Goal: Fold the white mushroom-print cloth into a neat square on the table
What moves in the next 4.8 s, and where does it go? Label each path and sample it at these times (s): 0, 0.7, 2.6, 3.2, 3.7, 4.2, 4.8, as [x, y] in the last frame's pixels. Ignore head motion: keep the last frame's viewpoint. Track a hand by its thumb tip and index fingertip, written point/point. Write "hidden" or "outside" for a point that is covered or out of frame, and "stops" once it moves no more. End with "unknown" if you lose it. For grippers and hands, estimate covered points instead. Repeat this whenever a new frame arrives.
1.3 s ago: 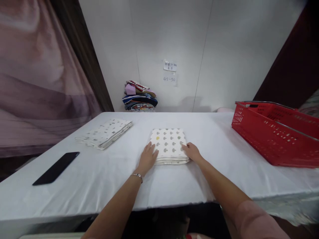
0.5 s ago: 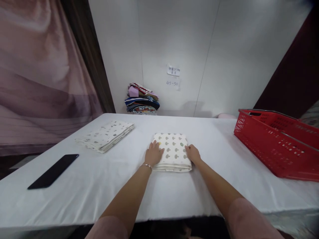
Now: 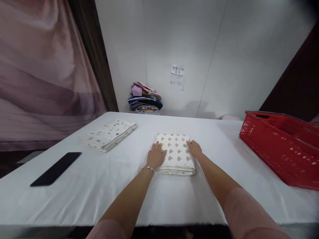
white mushroom-print cloth: [174, 153] [174, 153] [181, 155] [184, 154] [183, 154] [185, 153] [182, 153]
left hand: [165, 150]/[162, 144] [165, 151]/[162, 144] [181, 171]/[177, 166] [158, 153]/[157, 146] [155, 150]/[158, 145] [168, 149]/[169, 142] [173, 153]/[173, 149]
right hand: [188, 141]/[189, 145] [176, 145]/[179, 140] [196, 146]/[193, 142] [180, 161]/[179, 154] [179, 162]/[178, 153] [178, 161]/[178, 152] [209, 153]/[207, 151]

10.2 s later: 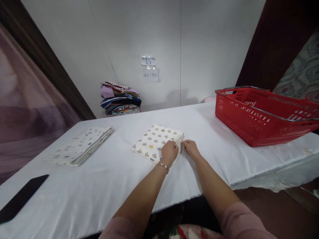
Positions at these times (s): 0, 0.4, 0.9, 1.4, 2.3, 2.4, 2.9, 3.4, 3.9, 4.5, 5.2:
left hand: [175, 146]/[175, 147] [176, 147]/[176, 149] [176, 148]/[176, 148] [177, 150]/[178, 149] [178, 169]/[182, 165] [173, 170]/[177, 168] [136, 153]/[135, 146] [130, 155]/[134, 149] [150, 146]/[149, 139] [154, 149]/[151, 142] [142, 147]/[138, 147]
right hand: [183, 142]/[184, 146] [181, 143]/[183, 147] [181, 140]/[181, 144] [181, 138]/[182, 139] [163, 151]/[163, 144] stops

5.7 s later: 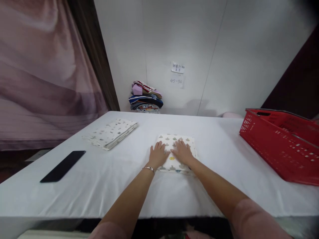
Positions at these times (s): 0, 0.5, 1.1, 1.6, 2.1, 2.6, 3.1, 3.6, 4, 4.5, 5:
left hand: [168, 151]/[165, 144] [169, 152]/[166, 145] [173, 147]/[170, 140] unknown
right hand: [173, 149]/[176, 142] [175, 151]/[179, 145] [180, 150]/[186, 144] [179, 143]/[186, 138] [179, 143]/[186, 139] [179, 143]/[186, 138] [180, 143]/[185, 139] [185, 157]/[182, 154] [198, 176]/[193, 167] [198, 175]/[191, 168] [197, 175]/[190, 168]

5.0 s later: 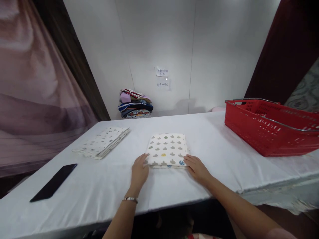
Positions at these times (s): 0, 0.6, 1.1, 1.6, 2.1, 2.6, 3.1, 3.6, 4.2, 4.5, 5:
left hand: [146, 164]/[149, 154] [179, 160]/[177, 153] [188, 167]/[187, 156] [188, 168]/[188, 158] [187, 167]/[188, 158] [187, 167]/[188, 158] [187, 162]/[187, 160] [188, 155]/[185, 159] [184, 156]/[184, 158] [186, 154]/[183, 155] [187, 155]/[187, 156]
right hand: [189, 166]/[182, 161] [192, 145]/[190, 144] [182, 139]/[185, 142] [183, 138]/[186, 141] [183, 135]/[186, 139] [183, 135]/[185, 138] [191, 151]/[192, 155] [191, 156]/[191, 158] stops

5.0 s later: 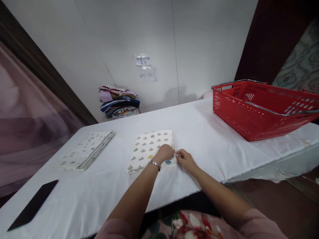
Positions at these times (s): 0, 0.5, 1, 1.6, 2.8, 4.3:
left hand: [173, 153]/[173, 155] [172, 152]/[172, 154] [172, 151]/[171, 155] [171, 155]/[170, 156] [143, 154]/[140, 150] [174, 152]/[172, 155]
right hand: [177, 157]/[176, 156] [177, 159]/[173, 163] [175, 159]/[175, 164] [176, 160]/[175, 164] [177, 166]/[179, 170] [180, 157]/[177, 155]

